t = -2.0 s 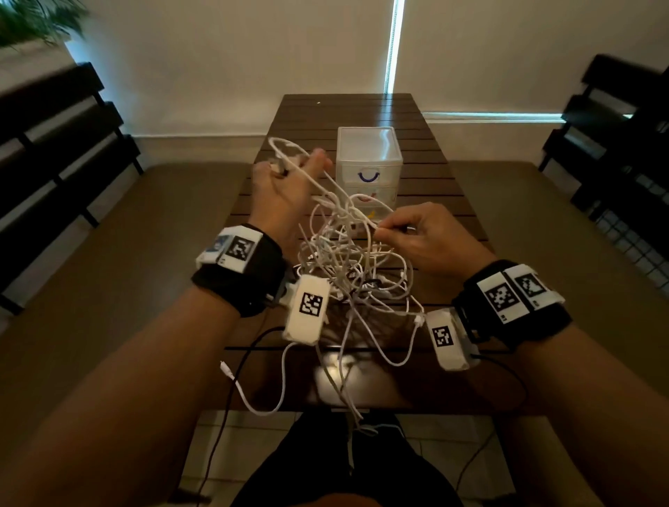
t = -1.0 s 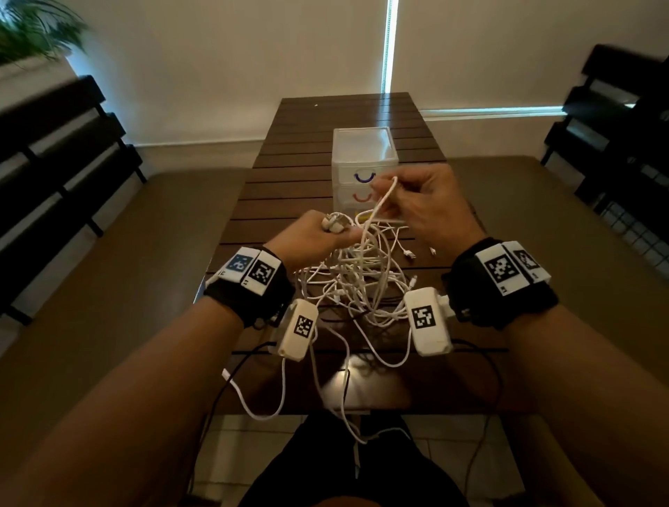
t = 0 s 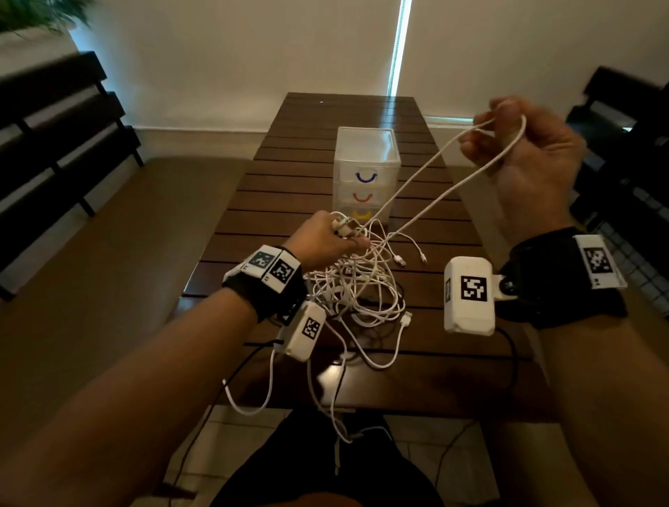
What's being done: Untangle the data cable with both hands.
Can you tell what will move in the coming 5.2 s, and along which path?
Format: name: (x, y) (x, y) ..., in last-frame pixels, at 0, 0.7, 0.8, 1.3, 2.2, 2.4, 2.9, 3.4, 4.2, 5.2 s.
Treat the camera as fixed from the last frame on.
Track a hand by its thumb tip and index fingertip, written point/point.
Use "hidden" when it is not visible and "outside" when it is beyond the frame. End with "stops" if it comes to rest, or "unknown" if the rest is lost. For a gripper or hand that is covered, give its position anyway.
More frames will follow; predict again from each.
tangle of white cables: (358, 277) (345, 279) (344, 273) (346, 276) (335, 285) (337, 281) (341, 280) (346, 280) (349, 281) (372, 301)
bunch of white USB cables: (343, 226) (329, 221) (323, 219) (327, 213) (322, 219) (308, 222) (325, 212) (329, 206) (333, 209) (376, 211)
left hand: (368, 241)/(363, 248) (354, 239)/(343, 249) (355, 237)/(338, 245) (352, 228)/(337, 243) (341, 235)/(325, 249) (334, 239)/(325, 246) (346, 230)/(333, 242) (354, 230)/(351, 232) (360, 220)/(364, 222) (395, 231)/(398, 210)
right hand: (499, 104)/(487, 104) (361, 217)/(352, 225) (369, 196)/(357, 204) (404, 170)/(395, 132) (336, 229)/(336, 220) (344, 191)/(335, 203) (349, 213)/(335, 195) (374, 195)/(364, 205) (386, 191)/(379, 202) (429, 236)/(427, 237)

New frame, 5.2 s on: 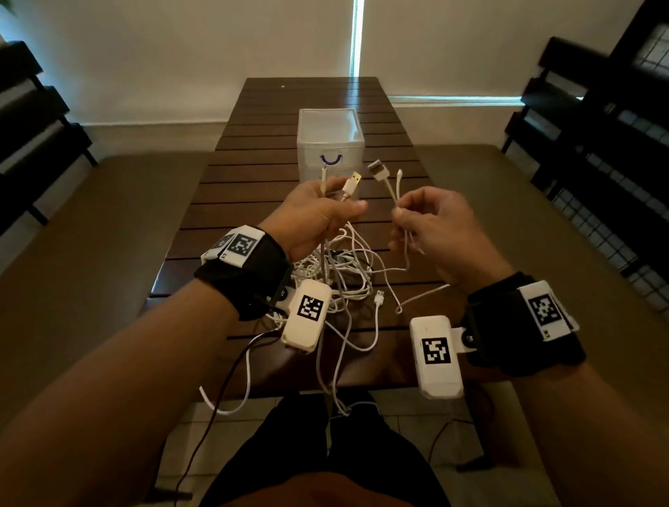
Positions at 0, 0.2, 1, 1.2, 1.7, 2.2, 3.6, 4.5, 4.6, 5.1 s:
bunch of white USB cables: (340, 190) (377, 192) (457, 221) (446, 225) (443, 225) (490, 273) (557, 268) (566, 304) (546, 301) (412, 270)
left hand: (360, 208)/(362, 188) (401, 217)/(406, 194) (486, 202)/(485, 224) (483, 202)/(486, 230) (485, 233)/(478, 247) (517, 300)/(497, 304) (565, 262)/(584, 278) (578, 297)/(597, 313) (558, 307)/(576, 321) (420, 272)/(428, 276)
right hand: (393, 211)/(391, 211) (418, 226)/(417, 226) (550, 342)/(551, 328) (473, 326)/(473, 279) (462, 316)/(468, 310) (487, 297)/(480, 302) (512, 314)/(504, 292) (566, 353)/(553, 322) (581, 299)/(556, 294) (426, 222)/(405, 247)

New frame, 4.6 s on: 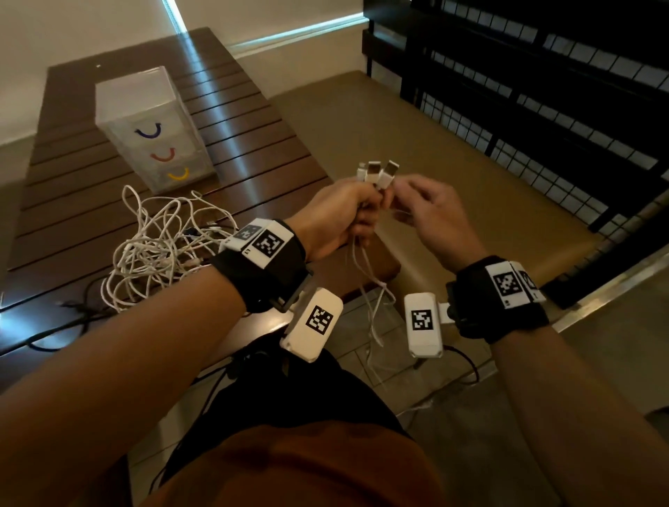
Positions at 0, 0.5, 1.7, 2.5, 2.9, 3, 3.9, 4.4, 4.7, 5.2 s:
tangle of white cables: (165, 248) (165, 248) (143, 278) (115, 247) (124, 242) (119, 243) (159, 242) (164, 256) (162, 266) (155, 265)
bunch of white USB cables: (368, 199) (236, 217) (32, 264) (104, 255) (72, 214) (68, 219) (95, 239) (62, 195) (51, 190) (3, 191)
left hand: (375, 200)/(385, 207) (253, 216)/(250, 217) (66, 250)/(88, 252) (130, 270)/(132, 269) (111, 211)/(111, 211) (110, 208)/(119, 214) (142, 228)/(146, 236) (97, 186)/(97, 182) (89, 179)/(91, 165) outside/(32, 186)
right hand: (397, 185)/(380, 189) (219, 163)/(222, 197) (142, 254)/(158, 260) (122, 91)/(109, 94) (124, 105)/(106, 105) (117, 108)/(105, 110) (168, 143)/(153, 150) (134, 170)/(117, 146) (101, 173)/(109, 196) (131, 217)/(157, 236)

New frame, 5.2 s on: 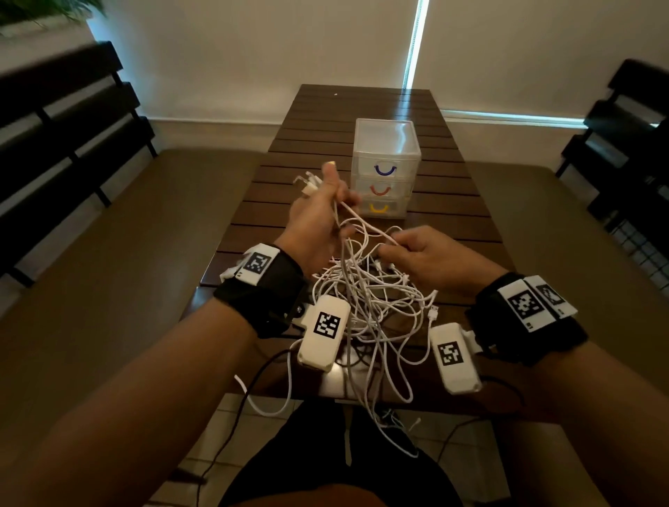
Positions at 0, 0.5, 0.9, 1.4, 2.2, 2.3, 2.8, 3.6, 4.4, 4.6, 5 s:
tangle of white cables: (371, 293) (373, 288) (392, 292) (381, 296) (368, 290) (368, 288) (367, 286) (353, 288) (357, 286) (361, 286) (364, 290)
bunch of white USB cables: (319, 193) (326, 194) (373, 228) (372, 226) (356, 221) (352, 218) (348, 220) (323, 226) (335, 214) (348, 226) (356, 210)
left hand: (330, 163)/(341, 199) (354, 202)/(368, 197) (403, 242)/(402, 253) (398, 244)/(388, 253) (382, 249)/(383, 242) (378, 245)/(378, 237) (371, 236)/(374, 242) (346, 238)/(342, 247) (351, 226)/(347, 234) (362, 238)/(356, 241) (370, 225)/(357, 235)
right hand: (376, 246)/(382, 269) (428, 184)/(419, 230) (467, 126)/(447, 144) (397, 208)/(392, 217) (379, 243)/(374, 235) (375, 244)/(372, 240) (385, 217)/(374, 222) (470, 156)/(465, 163) (410, 165)/(398, 182) (443, 149)/(426, 161) (379, 224)/(375, 220)

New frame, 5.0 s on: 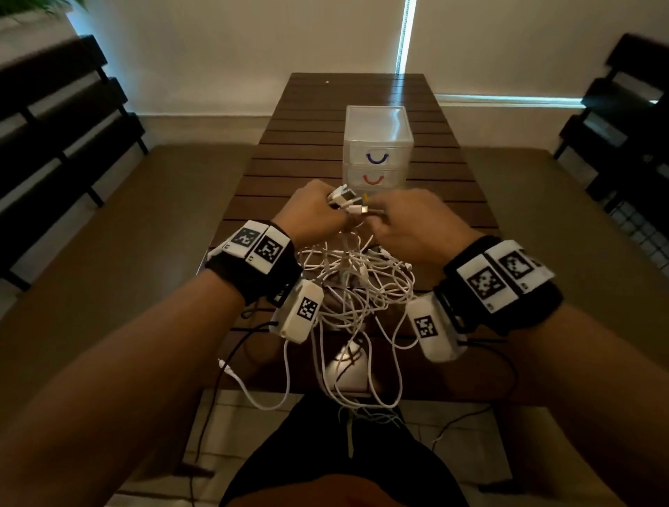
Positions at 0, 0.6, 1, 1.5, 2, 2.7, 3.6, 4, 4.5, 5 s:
tangle of white cables: (355, 282) (354, 282) (355, 273) (357, 285) (359, 284) (336, 235) stops
bunch of white USB cables: (346, 201) (332, 209) (345, 196) (331, 224) (343, 236) (363, 177) (450, 225) (414, 198) (400, 212) (345, 241)
left hand: (361, 215)/(348, 226) (346, 227)/(337, 236) (364, 211)/(350, 221) (349, 240)/(338, 248) (360, 249)/(345, 259) (381, 170)/(396, 187) (480, 253)/(479, 245) (433, 206)/(436, 219) (424, 234)/(431, 228) (350, 228)/(349, 259)
right hand: (369, 214)/(366, 210) (495, 100)/(462, 104) (362, 209)/(357, 221) (480, 120)/(486, 84) (427, 139)/(410, 154) (403, 246)/(396, 261) (478, 276)/(468, 277) (477, 240)/(472, 258) (463, 220)/(450, 230) (368, 286)/(374, 286)

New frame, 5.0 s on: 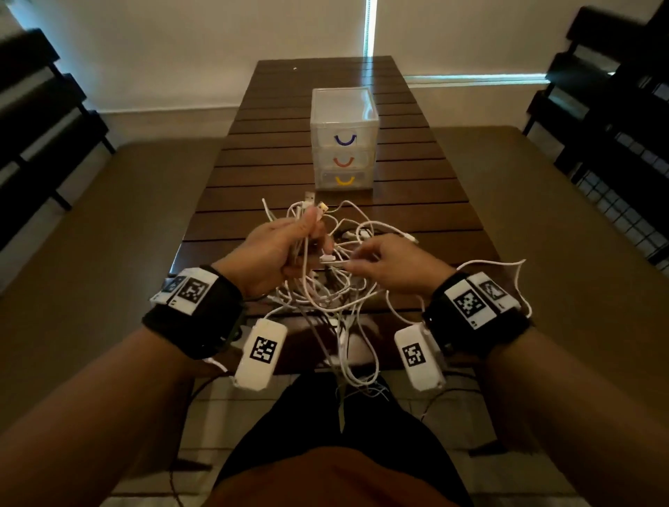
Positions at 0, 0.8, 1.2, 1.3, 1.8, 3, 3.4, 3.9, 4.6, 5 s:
bunch of white USB cables: (311, 220) (276, 232) (346, 223) (382, 224) (517, 254) (540, 245) (488, 232) (517, 280) (328, 308) (264, 303)
left hand: (316, 206)/(318, 237) (296, 233)/(309, 250) (364, 207)/(381, 225) (403, 210)/(419, 230) (551, 222)/(567, 250) (522, 209)/(494, 224) (452, 131)/(436, 152) (537, 271)/(531, 269) (353, 243)/(348, 242) (268, 245)/(275, 259)
right hand: (341, 263)/(348, 264) (372, 235)/(373, 239) (432, 327)/(451, 346) (495, 318)/(508, 337) (478, 333)/(471, 310) (579, 283)/(580, 331) (562, 346)/(551, 384) (578, 338)/(562, 346) (313, 210)/(306, 221) (263, 216)/(253, 217)

